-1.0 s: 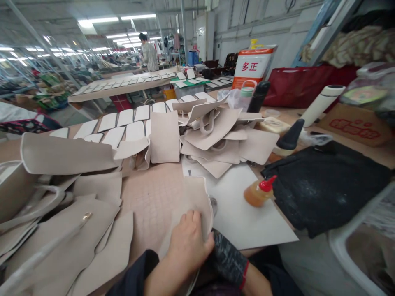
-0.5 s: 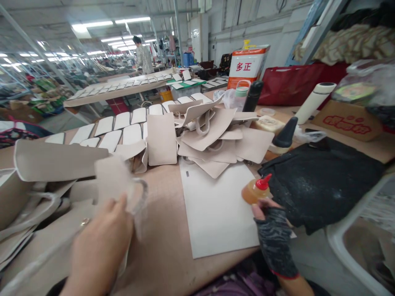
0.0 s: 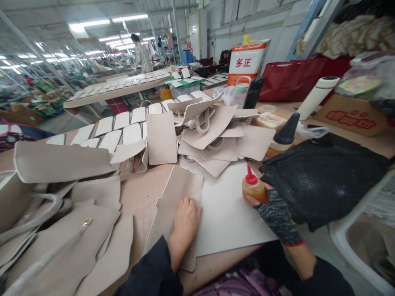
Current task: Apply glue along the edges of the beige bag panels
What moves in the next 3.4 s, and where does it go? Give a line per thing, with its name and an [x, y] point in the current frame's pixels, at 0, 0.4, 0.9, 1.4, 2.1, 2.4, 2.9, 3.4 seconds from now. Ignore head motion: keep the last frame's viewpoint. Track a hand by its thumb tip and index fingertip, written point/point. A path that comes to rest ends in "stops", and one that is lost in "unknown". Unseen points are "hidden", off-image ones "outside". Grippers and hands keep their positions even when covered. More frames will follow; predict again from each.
amber glue bottle with red nozzle: [264, 194] [270, 198] [241, 197] [231, 188] [230, 187] [230, 191] [232, 205] [231, 225]
left hand: [198, 208]/[194, 206] [192, 204]/[195, 197] [198, 196]/[199, 193] stops

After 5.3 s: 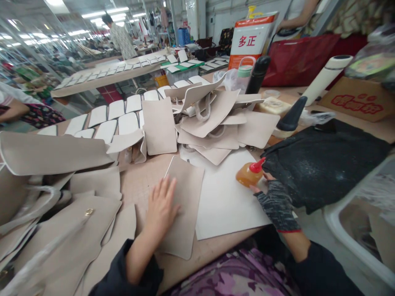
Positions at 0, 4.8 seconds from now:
beige bag panel with handle: [177, 204] [181, 105]
left hand: [176, 204]/[176, 183] [128, 169]/[137, 165]
right hand: [254, 186]/[264, 177] [187, 205]/[184, 190]

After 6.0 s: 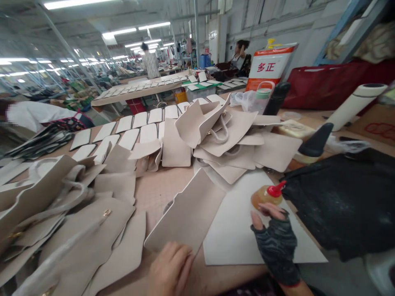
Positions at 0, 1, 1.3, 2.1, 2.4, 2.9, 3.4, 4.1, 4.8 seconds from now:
amber glue bottle with red nozzle: [267, 197] [279, 220] [261, 219] [252, 204] [251, 204] [250, 203] [251, 209] [249, 245] [264, 246]
left hand: [191, 258]/[194, 256] [207, 217]/[210, 208] [208, 212]/[212, 207] [209, 212]/[212, 208] [208, 212]/[212, 208] [209, 212]/[212, 207] [209, 211]/[212, 208] [208, 212]/[212, 207] [209, 215]/[214, 212]
right hand: [254, 212]/[261, 205] [293, 217]/[284, 208] [269, 214]/[268, 209] [259, 200]/[259, 195] [258, 201]/[258, 195] [257, 199]/[254, 193] [257, 205]/[254, 198] [256, 238]/[251, 232] [270, 231]/[264, 225]

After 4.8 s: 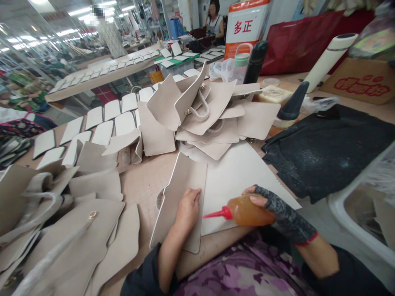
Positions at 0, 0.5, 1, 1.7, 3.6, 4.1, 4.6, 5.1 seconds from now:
amber glue bottle with red nozzle: [249, 211] [255, 168] [251, 169] [248, 168] hidden hidden hidden [238, 197]
beige bag panel with handle: [179, 199] [181, 197] [180, 198] [180, 195] hidden [88, 253] stops
beige bag panel: hidden hidden hidden hidden [81, 172] [164, 200] [153, 189] [152, 191]
left hand: [198, 195]/[203, 192] [198, 200]/[206, 183] [195, 211]/[204, 200] [152, 205]/[157, 201] [85, 182]/[90, 176] [133, 218]/[148, 216] [178, 187]/[166, 188] [166, 187]/[167, 187]
right hand: [253, 197]/[248, 193] [263, 169]/[247, 166] [257, 171]/[247, 168] [254, 172]/[248, 168] unknown

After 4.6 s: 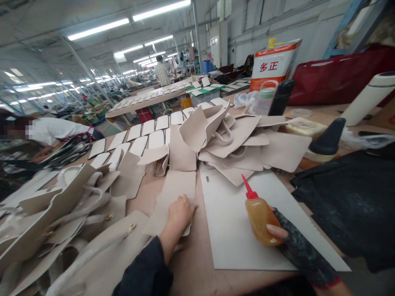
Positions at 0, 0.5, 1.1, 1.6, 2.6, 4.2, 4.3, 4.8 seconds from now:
amber glue bottle with red nozzle: hidden [261, 230] [268, 219] [255, 205] [255, 213] [263, 257] [265, 257] [293, 196]
beige bag panel: [173, 201] [172, 203] [193, 221] stops
left hand: [196, 205]/[185, 203] [185, 202]/[186, 202] [210, 219]/[214, 215] [209, 216]/[214, 210] stops

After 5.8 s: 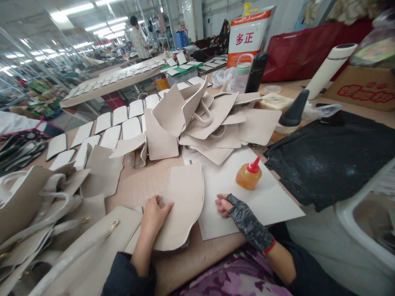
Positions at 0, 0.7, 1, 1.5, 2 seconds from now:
beige bag panel: [177, 206] [182, 209] [185, 205] [189, 207] [189, 208]
left hand: [170, 202]/[159, 198] [161, 203]/[153, 199] [167, 209]/[162, 203] [167, 212]/[163, 208] [170, 211]/[172, 204]
right hand: [220, 198]/[217, 197] [201, 197]/[203, 188] [201, 194]/[203, 189] [202, 175]/[203, 166] [198, 181]/[199, 168]

